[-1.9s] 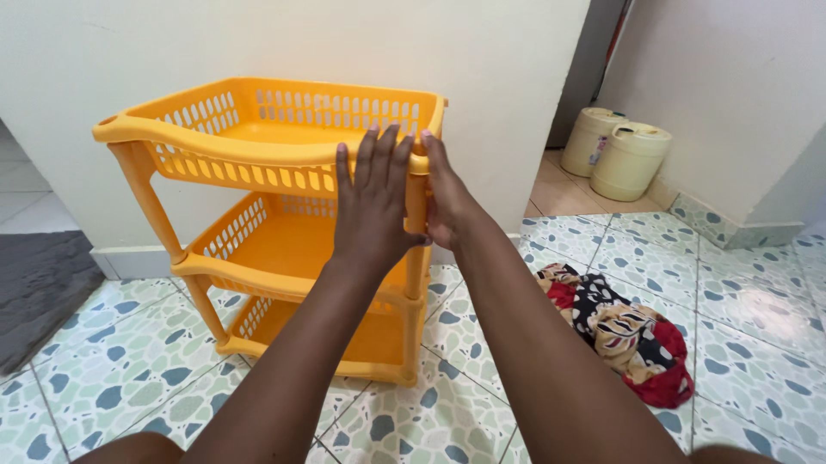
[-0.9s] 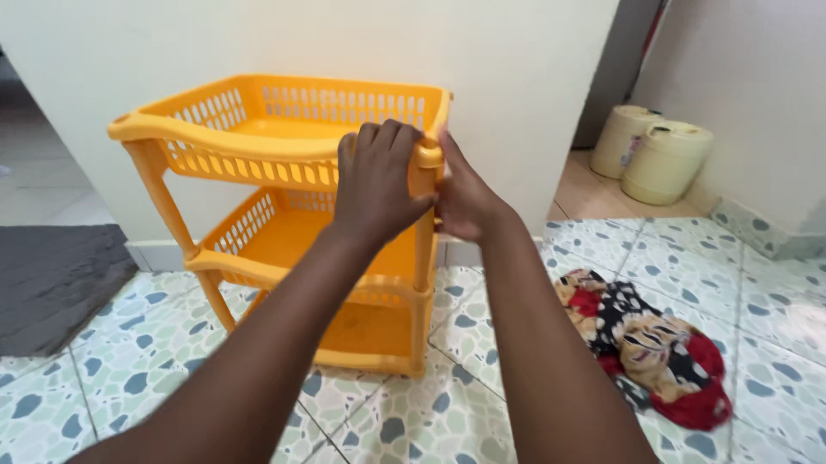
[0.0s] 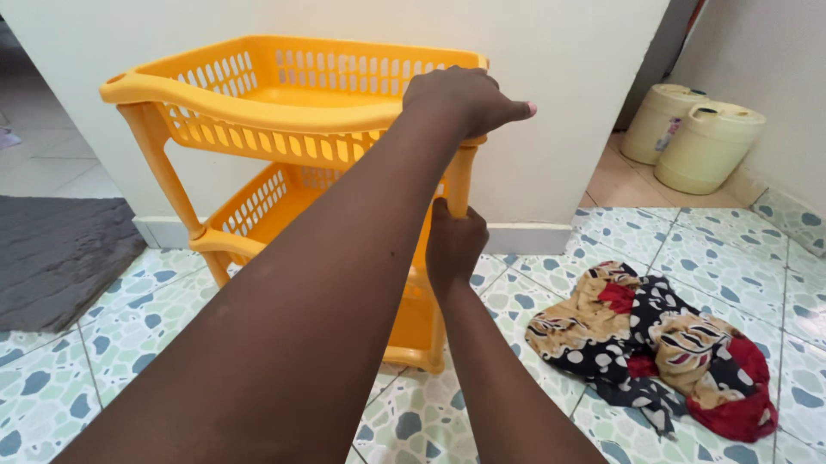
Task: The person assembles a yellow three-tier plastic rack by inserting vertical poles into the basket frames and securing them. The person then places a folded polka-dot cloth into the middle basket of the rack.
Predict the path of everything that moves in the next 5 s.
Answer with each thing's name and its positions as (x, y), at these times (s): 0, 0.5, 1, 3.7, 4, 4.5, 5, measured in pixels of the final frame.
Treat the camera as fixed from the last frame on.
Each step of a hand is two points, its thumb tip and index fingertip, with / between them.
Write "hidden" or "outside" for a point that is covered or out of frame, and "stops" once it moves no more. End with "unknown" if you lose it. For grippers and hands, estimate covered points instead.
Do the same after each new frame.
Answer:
left hand: (531, 110)/(483, 108) (534, 100)/(483, 120) (503, 80)/(476, 82) outside outside (510, 63)/(484, 57) (485, 93)/(460, 101)
right hand: (439, 197)/(434, 217) (436, 222)/(445, 229) (437, 211)/(433, 232) outside outside/(480, 43) (454, 165)/(428, 203) (438, 157)/(434, 183)

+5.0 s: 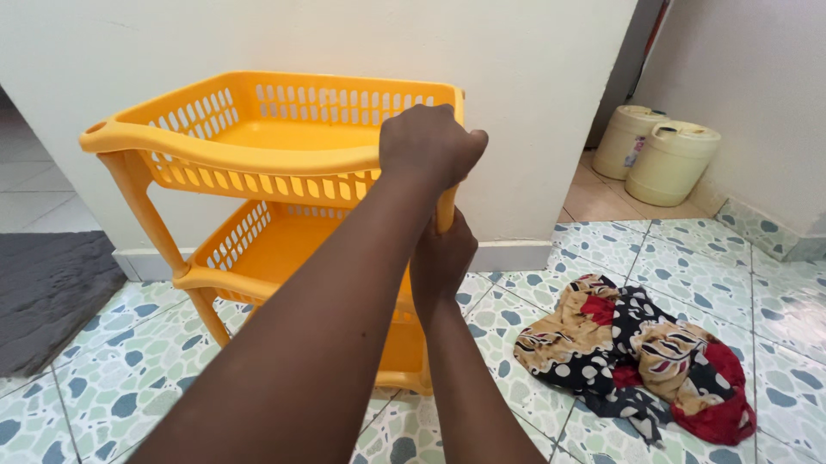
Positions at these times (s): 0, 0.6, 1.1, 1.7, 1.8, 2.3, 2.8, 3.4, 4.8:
yellow three-tier plastic rack: (294, 229) (328, 236) (340, 236) (347, 230) (342, 228) (329, 246) stops
black, red and tan polka-dot cloth: (639, 357) (639, 357) (639, 357) (639, 357) (639, 357) (639, 357) (643, 365) (600, 365) (361, 329)
left hand: (469, 137)/(446, 143) (253, 139)/(185, 94) (119, 133)/(171, 155) (115, 134)/(160, 138) (105, 135)/(114, 142) (527, 262)/(525, 274) (522, 278)/(510, 280) (449, 265)/(448, 270) (373, 186)/(375, 193)
right hand: (426, 198)/(423, 220) (445, 182)/(444, 214) (463, 176)/(467, 204) (480, 185)/(482, 192) (480, 181)/(495, 188) (487, 313)/(493, 321) (578, 376)/(591, 384) (583, 301)/(576, 305) (395, 210)/(390, 209)

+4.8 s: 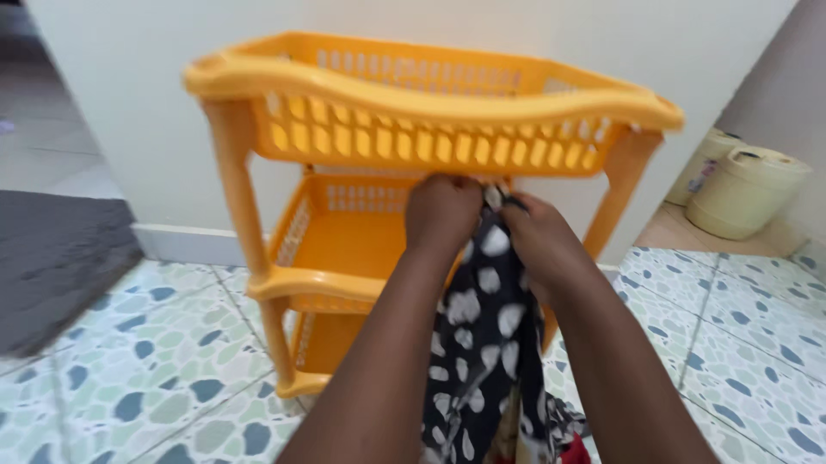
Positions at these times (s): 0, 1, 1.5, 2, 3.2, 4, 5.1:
yellow three-tier plastic rack: (400, 226) (389, 226) (397, 232) (382, 241) (365, 247) (365, 239) (370, 240)
black, red and tan polka-dot cloth: (490, 354) (546, 347) (542, 355) (554, 356) (558, 360) (557, 364) hidden
left hand: (469, 180)/(463, 189) (460, 238)/(462, 176) (452, 247)/(454, 182) (447, 244)/(454, 174) (450, 234)/(447, 175) (450, 230)/(452, 167) (451, 211)/(457, 164)
right hand: (498, 211)/(483, 209) (493, 249)/(524, 186) (522, 218)/(517, 188) (515, 194)/(507, 170) (492, 179)/(491, 156) (490, 179)/(496, 167) unknown

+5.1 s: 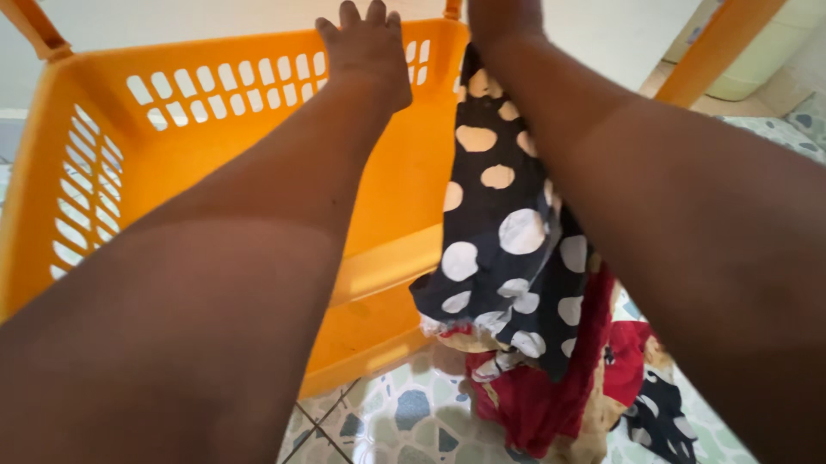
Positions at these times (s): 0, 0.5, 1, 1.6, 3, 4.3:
yellow three-tier plastic rack: (277, 135) (284, 131) (284, 141) (281, 144) (293, 158) (322, 138)
black, red and tan polka-dot cloth: hidden (533, 286) (531, 282) (525, 297) (526, 305) (419, 333)
left hand: (386, 84)/(390, 6) (387, 87)/(395, 8) (388, 91)/(387, 23) (387, 100)/(388, 40) (382, 109)/(391, 36) (217, 192)/(140, 139)

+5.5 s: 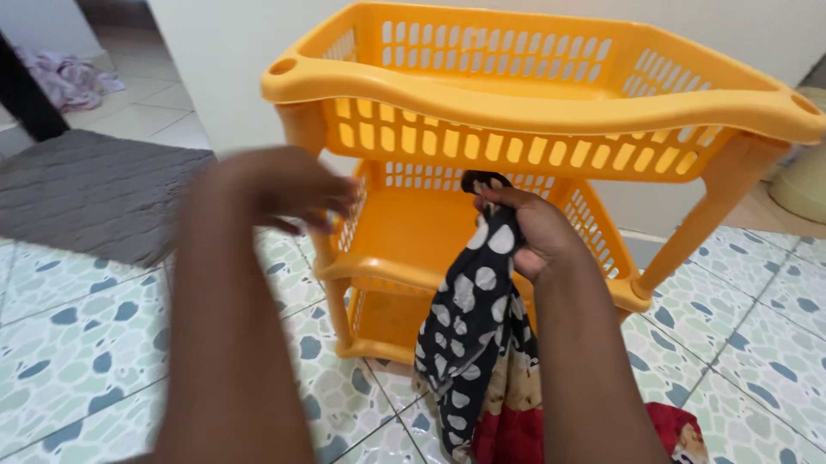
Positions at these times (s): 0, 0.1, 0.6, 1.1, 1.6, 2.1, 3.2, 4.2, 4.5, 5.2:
yellow three-tier plastic rack: (484, 206) (484, 206) (467, 202) (470, 219) (470, 233) (474, 230) (474, 232) (470, 206) (469, 193) (503, 181)
black, red and tan polka-dot cloth: (484, 348) (474, 345) (410, 372) (418, 369) (413, 370) (412, 368) (393, 369) (433, 330) (445, 321) (440, 286)
left hand: (344, 185)/(341, 202) (285, 171)/(291, 185) (328, 176)/(330, 200) (331, 180)/(325, 192) (328, 176)/(310, 174) (327, 182)/(319, 179) (312, 168)/(292, 168) (258, 196)/(263, 196) (266, 171)/(316, 193) (373, 154)/(347, 119)
right hand: (488, 189)/(483, 187) (473, 181)/(470, 180) (357, 240)/(334, 224) (342, 232)/(321, 213) (346, 233)/(321, 210) (345, 231)/(323, 209) (327, 222)/(321, 211) (475, 183)/(455, 190) (475, 172)/(470, 176) (402, 109)/(396, 118)

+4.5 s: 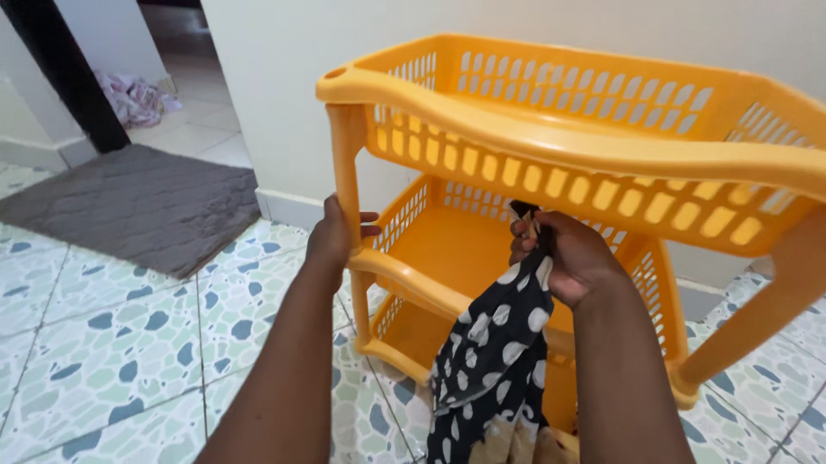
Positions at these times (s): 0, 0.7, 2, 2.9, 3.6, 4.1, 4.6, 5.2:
yellow three-tier plastic rack: (529, 232) (556, 221) (568, 250) (556, 269) (556, 272) (551, 274) (542, 270) (525, 259)
black, red and tan polka-dot cloth: (497, 361) (490, 323) (488, 358) (504, 374) (518, 381) (504, 375) (506, 370) (510, 362)
left hand: (332, 195)/(373, 220) (427, 185)/(404, 151) (436, 202)/(444, 195) (434, 194)/(428, 167) (432, 199)/(429, 173) (433, 201)/(430, 174) (427, 199)/(425, 173) (417, 196)/(412, 163)
right hand: (538, 212)/(532, 215) (465, 146)/(458, 154) (444, 165)/(448, 154) (442, 181)/(451, 172) (447, 183)/(447, 183) (447, 192)/(447, 183) unknown

